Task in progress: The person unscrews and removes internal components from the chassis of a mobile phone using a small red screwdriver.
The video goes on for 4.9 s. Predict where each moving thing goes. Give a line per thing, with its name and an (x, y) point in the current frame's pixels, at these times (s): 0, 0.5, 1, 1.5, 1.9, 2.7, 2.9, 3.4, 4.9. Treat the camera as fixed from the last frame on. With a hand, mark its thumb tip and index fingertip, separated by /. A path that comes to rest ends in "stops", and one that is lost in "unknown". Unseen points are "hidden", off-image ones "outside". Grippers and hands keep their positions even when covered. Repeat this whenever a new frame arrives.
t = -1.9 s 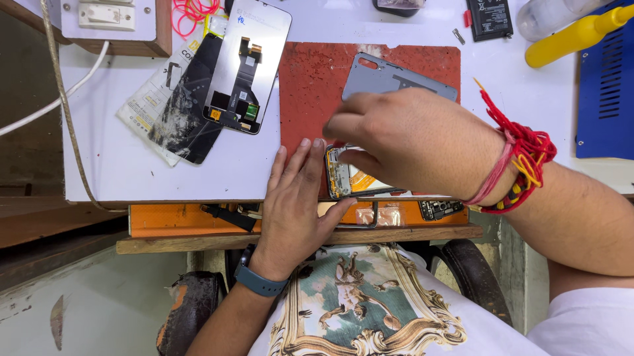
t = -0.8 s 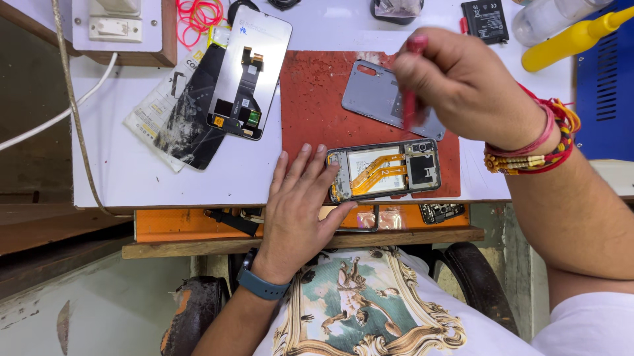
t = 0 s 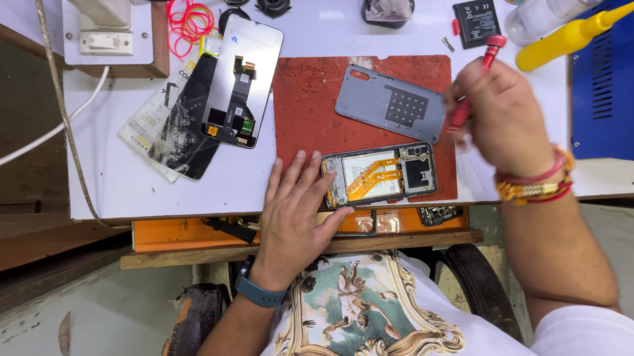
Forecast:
small red screwdriver: (474, 87) (364, 156) (335, 165) (327, 165) (323, 156) (309, 153) (309, 151) (307, 155) (326, 116)
right hand: (466, 76)/(462, 95) (360, 152)/(353, 133) (337, 172)/(326, 157) (337, 168)/(331, 157) (333, 164)/(335, 149) (325, 160)/(324, 144) (327, 154)/(324, 144) (323, 161)/(328, 151) (315, 135)/(315, 121)

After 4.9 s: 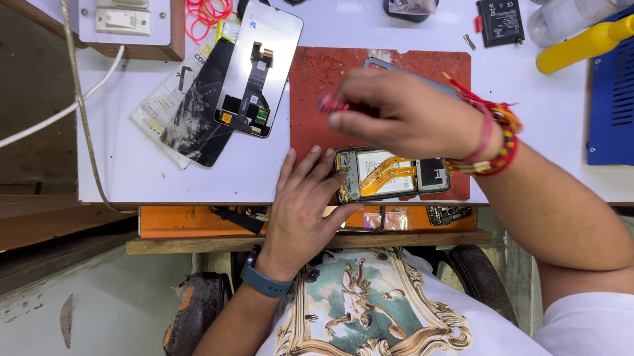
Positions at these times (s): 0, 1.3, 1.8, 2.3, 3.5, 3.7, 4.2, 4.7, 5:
small red screwdriver: (347, 107) (361, 143) (368, 135) hidden (358, 163) stops
left hand: (358, 208)/(342, 174) (358, 204)/(339, 183) stops
right hand: (335, 125)/(335, 111) (348, 162)/(349, 146) (343, 149)/(374, 133) (355, 184)/(347, 161) (377, 172)/(366, 163) (376, 171)/(369, 161) (377, 170)/(387, 158) (374, 169)/(386, 151) (370, 170)/(375, 152)

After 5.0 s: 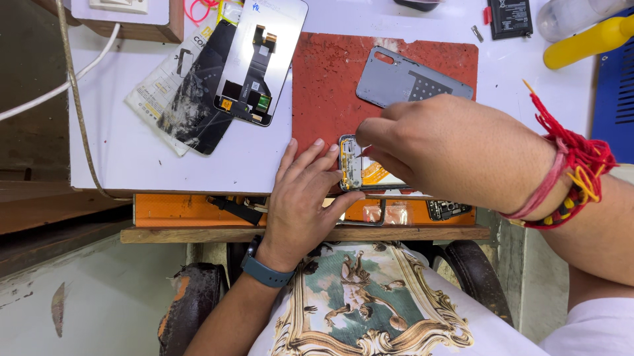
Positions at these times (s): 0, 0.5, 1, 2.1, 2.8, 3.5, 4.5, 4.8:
right hand: (378, 163)/(383, 144) (377, 163)/(393, 149) (383, 176)/(374, 162) (380, 175)/(379, 162) (383, 179)/(369, 159) (379, 173)/(382, 158) (358, 185)/(353, 148) (360, 172)/(371, 144)

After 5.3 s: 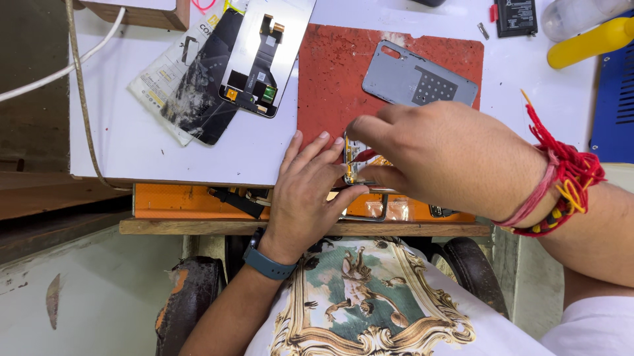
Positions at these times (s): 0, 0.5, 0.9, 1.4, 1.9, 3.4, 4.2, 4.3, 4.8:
small red screwdriver: (369, 154) (374, 150) (379, 146) (341, 152) (276, 125) (284, 119) (385, 130) stops
left hand: (366, 192)/(344, 173) (364, 191)/(344, 172) (369, 198)/(334, 157) (335, 160)/(336, 146) (293, 161)/(306, 157) (300, 161)/(315, 156) (363, 182)/(345, 137) stops
right hand: (370, 178)/(374, 140) (380, 173)/(377, 156) (382, 165)/(392, 139) (366, 189)/(348, 136) (366, 180)/(326, 137) (369, 154)/(365, 141) (371, 148)/(376, 127) stops

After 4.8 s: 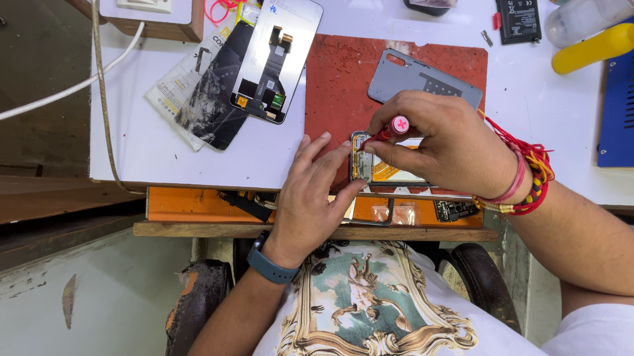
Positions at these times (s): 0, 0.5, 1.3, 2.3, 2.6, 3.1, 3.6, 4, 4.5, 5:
small red screwdriver: (384, 133) (394, 141) (345, 192) (372, 240) (372, 240) (378, 240) (401, 260) (362, 255) (314, 170) (312, 164)
left hand: (365, 186)/(349, 142) (365, 187)/(350, 145) (361, 187)/(355, 152) (353, 180)/(356, 161) (352, 179)/(354, 159) (351, 179)/(353, 159) (348, 180)/(351, 163) (396, 267)/(410, 242) (340, 167)/(342, 151) (339, 168)/(336, 162)
right hand: (373, 152)/(376, 133) (380, 158)/(389, 144) (360, 182)/(353, 147) (434, 273)/(424, 270) (420, 251)/(410, 268) (411, 244)/(399, 242) (443, 260)/(424, 256) (425, 238)/(392, 230) (376, 174)/(365, 149) (357, 173)/(358, 158)

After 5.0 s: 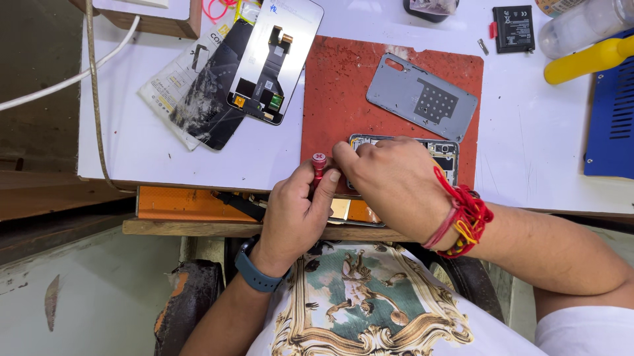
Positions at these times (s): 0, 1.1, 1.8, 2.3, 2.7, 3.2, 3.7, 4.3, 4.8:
small red screwdriver: (318, 170) (325, 171) (329, 176) (333, 179) (341, 192) (388, 165) (389, 135) (386, 137) (383, 144)
left hand: (336, 171)/(332, 165) (335, 171)/(331, 169) (338, 173)/(339, 164) (340, 179)/(339, 153) (351, 188)/(348, 169) (360, 190)/(353, 173) (353, 186)/(344, 147) stops
right hand: (353, 176)/(355, 162) (350, 179)/(351, 155) (402, 101)/(405, 91) (374, 150)/(369, 139) (354, 188)/(342, 169) (382, 184)/(372, 169) (375, 147)/(380, 126) (373, 148)/(379, 126) (375, 153)/(376, 138)

